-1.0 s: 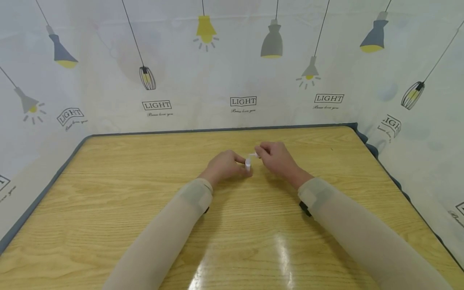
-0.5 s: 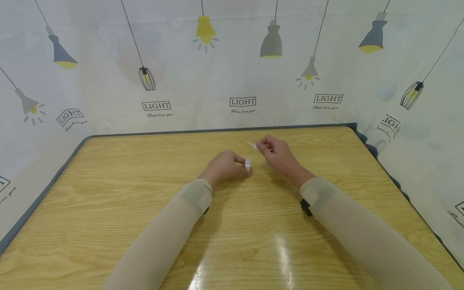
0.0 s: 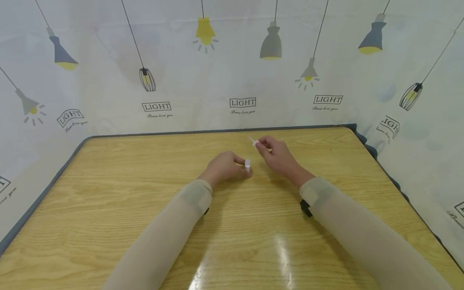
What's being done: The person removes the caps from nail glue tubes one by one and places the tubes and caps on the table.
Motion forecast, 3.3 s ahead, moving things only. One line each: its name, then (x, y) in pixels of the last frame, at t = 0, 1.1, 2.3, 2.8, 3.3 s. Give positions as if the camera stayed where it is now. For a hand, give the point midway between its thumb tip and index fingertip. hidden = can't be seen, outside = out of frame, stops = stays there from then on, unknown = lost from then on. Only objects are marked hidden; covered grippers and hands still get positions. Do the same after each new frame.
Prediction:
white cap with brush applicator: (256, 143) (254, 158) (253, 164) stops
right hand: (256, 144) (252, 160) (251, 166) stops

